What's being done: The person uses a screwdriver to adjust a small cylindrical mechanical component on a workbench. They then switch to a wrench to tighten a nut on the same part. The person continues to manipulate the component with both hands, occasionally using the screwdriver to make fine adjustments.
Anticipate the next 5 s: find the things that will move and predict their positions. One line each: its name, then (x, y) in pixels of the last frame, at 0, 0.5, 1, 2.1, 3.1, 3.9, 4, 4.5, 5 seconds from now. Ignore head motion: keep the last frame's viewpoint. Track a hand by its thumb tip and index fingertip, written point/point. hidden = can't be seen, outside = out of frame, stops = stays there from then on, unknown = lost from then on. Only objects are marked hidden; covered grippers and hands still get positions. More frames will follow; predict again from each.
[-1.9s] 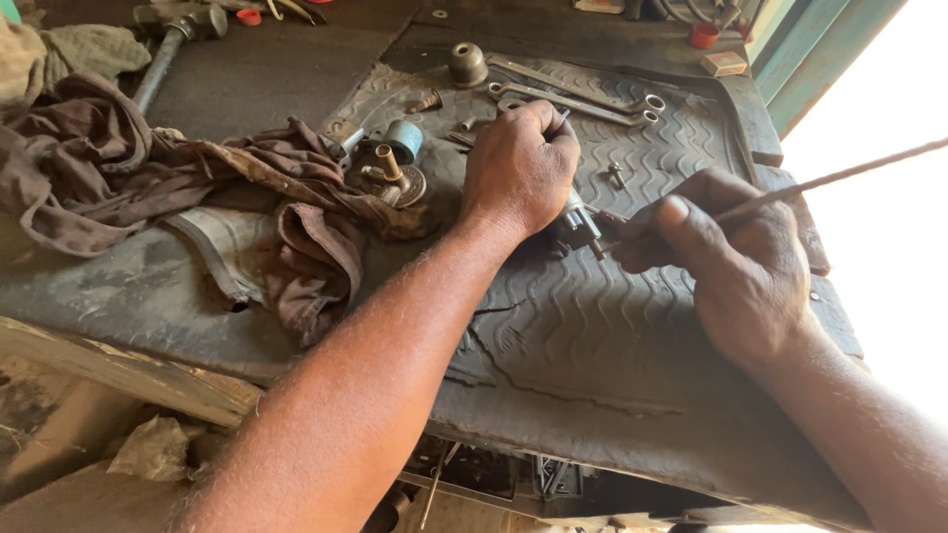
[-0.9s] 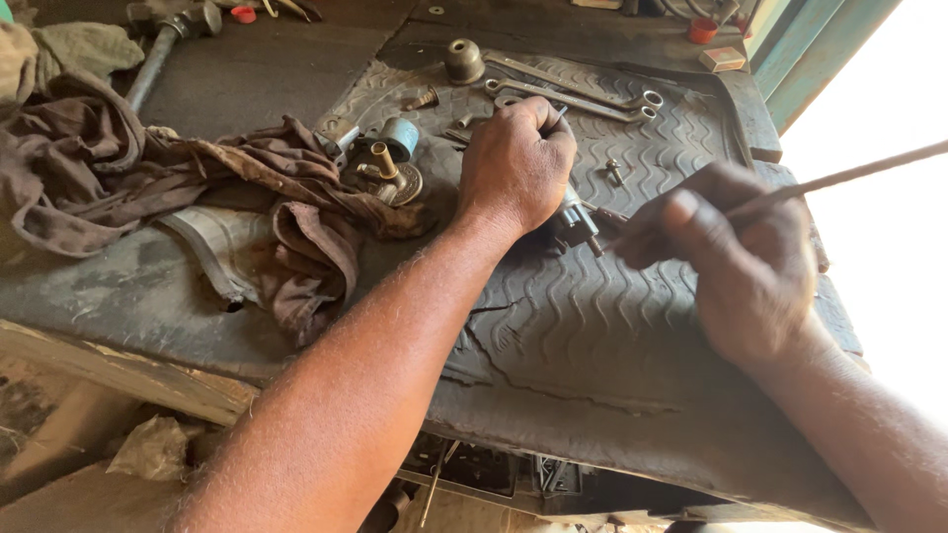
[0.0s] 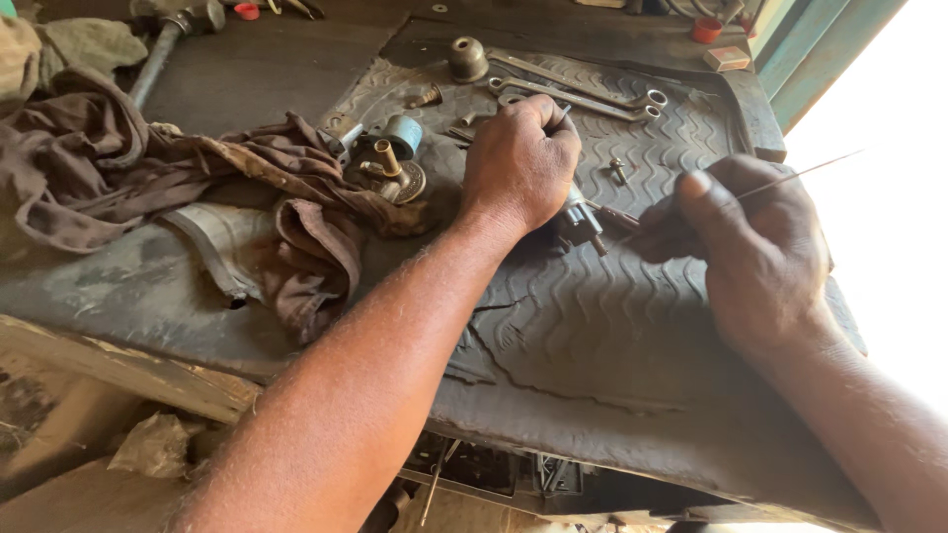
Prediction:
long flat hacksaw blade: (744, 195) (753, 192) (760, 192) (759, 188) (760, 200) (744, 191) (761, 185) (764, 195) (768, 188)
right hand: (693, 179)/(671, 209) (650, 213)/(639, 241) (686, 185)/(668, 220) (684, 178)/(662, 209) (668, 202)/(647, 225) (704, 169)/(676, 199) (683, 182)/(659, 208) (672, 199)/(649, 226) (678, 191)/(652, 215)

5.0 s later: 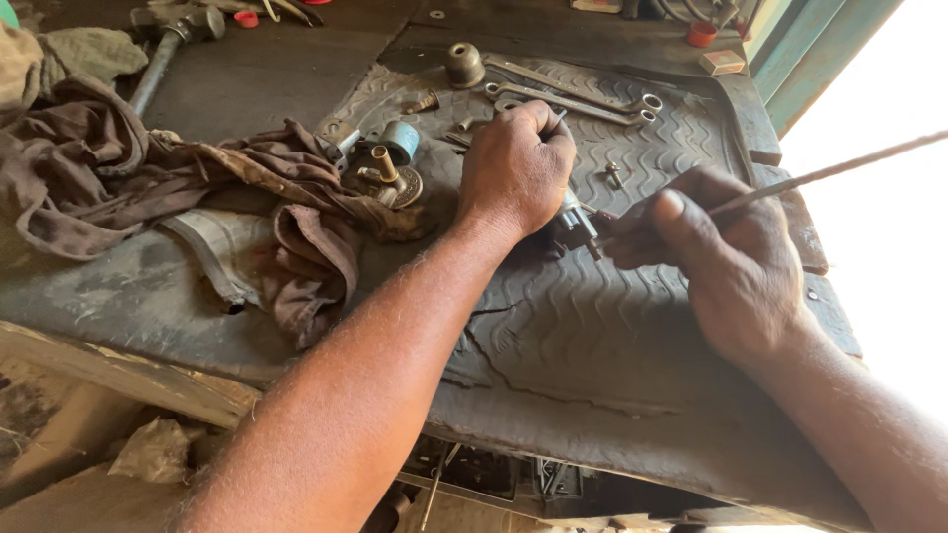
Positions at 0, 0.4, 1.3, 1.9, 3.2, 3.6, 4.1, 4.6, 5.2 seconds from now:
long flat hacksaw blade: (760, 194) (764, 199) (794, 217) (849, 233) (876, 264) (903, 290) (898, 291) (876, 302) (862, 298)
left hand: (562, 133)/(560, 145) (561, 135)/(559, 145) (563, 134)/(563, 140) (561, 138)/(566, 144) (573, 133)/(578, 134) (570, 134)/(575, 135) (575, 134)/(577, 135) (574, 130)/(570, 136) (573, 126)/(569, 137)
right hand: (671, 197)/(646, 221) (668, 202)/(644, 221) (667, 222)/(675, 244) (672, 230)/(666, 246) (677, 230)/(670, 233) (696, 228)/(686, 222) (693, 240)/(681, 231) (680, 244)/(677, 229) (672, 250)/(670, 231)

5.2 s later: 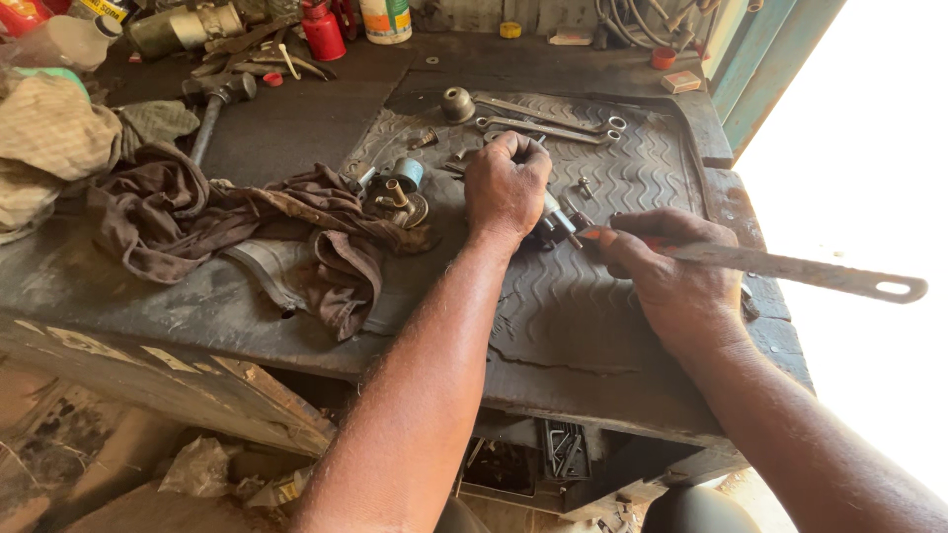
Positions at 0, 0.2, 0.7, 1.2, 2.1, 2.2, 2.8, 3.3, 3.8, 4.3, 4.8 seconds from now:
right hand: (607, 235)/(610, 223) (598, 252)/(612, 238) (611, 233)/(607, 229) (616, 230)/(615, 221) (611, 233)/(613, 224) (605, 241)/(606, 230) (609, 232)/(608, 222) (600, 255)/(601, 246) (607, 243)/(602, 234) (614, 233)/(612, 225) (596, 256)/(601, 254)

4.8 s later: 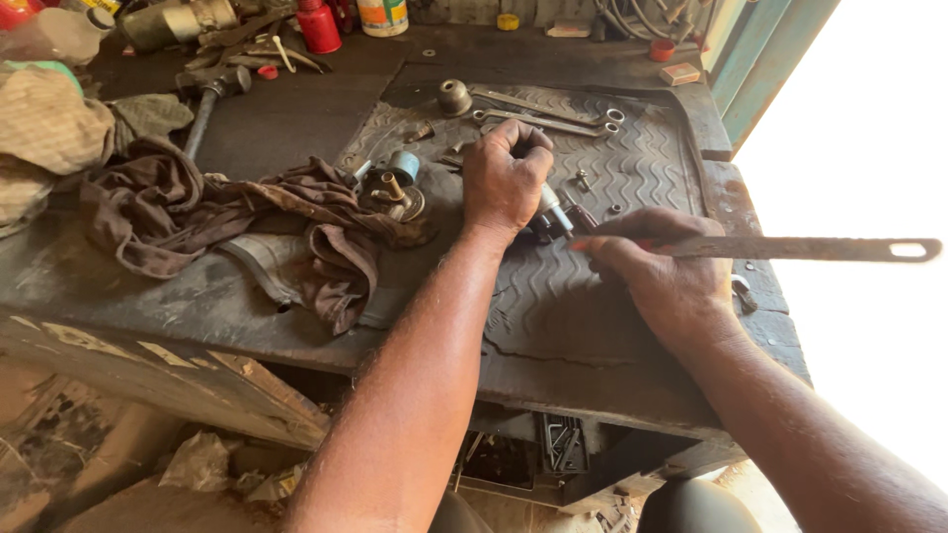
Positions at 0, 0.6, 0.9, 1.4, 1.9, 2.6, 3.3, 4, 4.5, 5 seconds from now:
long flat hacksaw blade: (736, 247) (746, 245) (719, 256) (748, 245) (737, 251) (723, 253) (742, 255) (722, 254) (733, 254) (731, 249)
right hand: (592, 248)/(597, 247) (610, 228)/(606, 220) (588, 256)/(583, 251) (604, 228)/(599, 222) (597, 236)/(598, 230) (595, 248)/(591, 242) (605, 223)/(600, 218) (591, 259)/(582, 256) (599, 251)/(596, 246) (596, 251)/(586, 251)

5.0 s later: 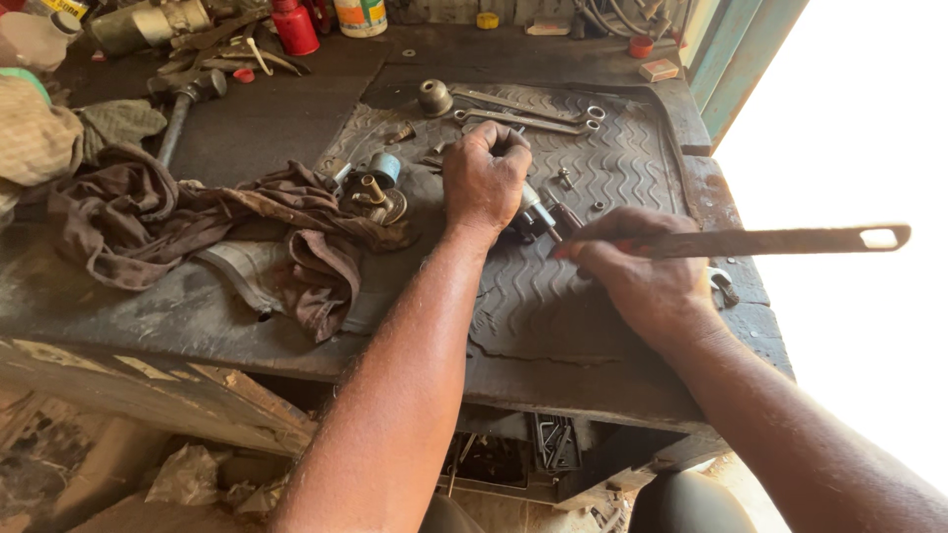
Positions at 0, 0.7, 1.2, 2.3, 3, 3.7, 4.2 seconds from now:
right hand: (580, 249)/(570, 249) (579, 247)/(576, 243) (570, 260)/(558, 256) (591, 245)/(589, 232) (578, 238)/(579, 233) (570, 254)/(567, 239) (577, 251)/(562, 240)

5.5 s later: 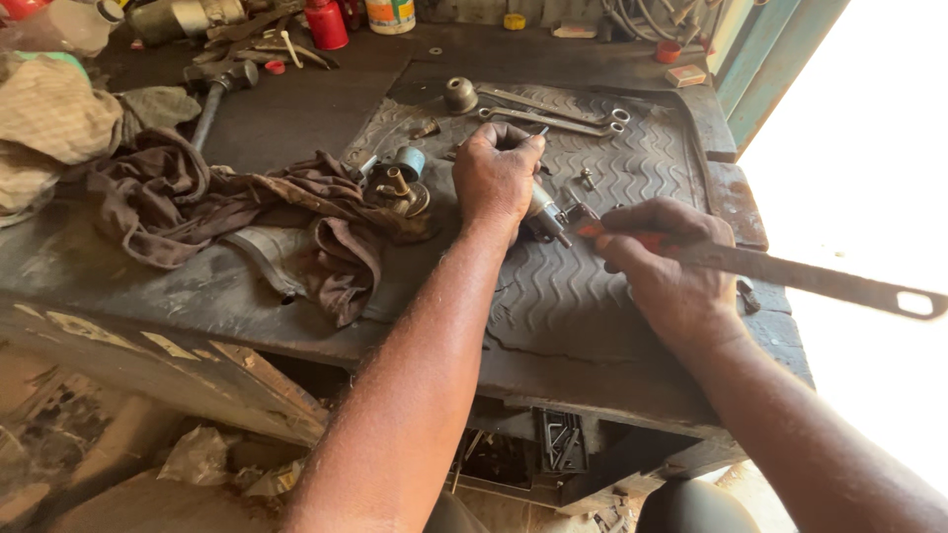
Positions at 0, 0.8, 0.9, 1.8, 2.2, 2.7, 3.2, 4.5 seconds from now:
long flat hacksaw blade: (741, 262) (724, 258) (737, 252) (722, 253) (733, 256) (725, 264) (735, 252) (740, 263)
right hand: (601, 239)/(598, 222) (594, 261)/(580, 251) (602, 244)/(596, 230) (587, 266)/(575, 257) (600, 255)/(593, 247) (591, 259)/(577, 255) (599, 252)/(589, 245) (600, 254)/(590, 249)

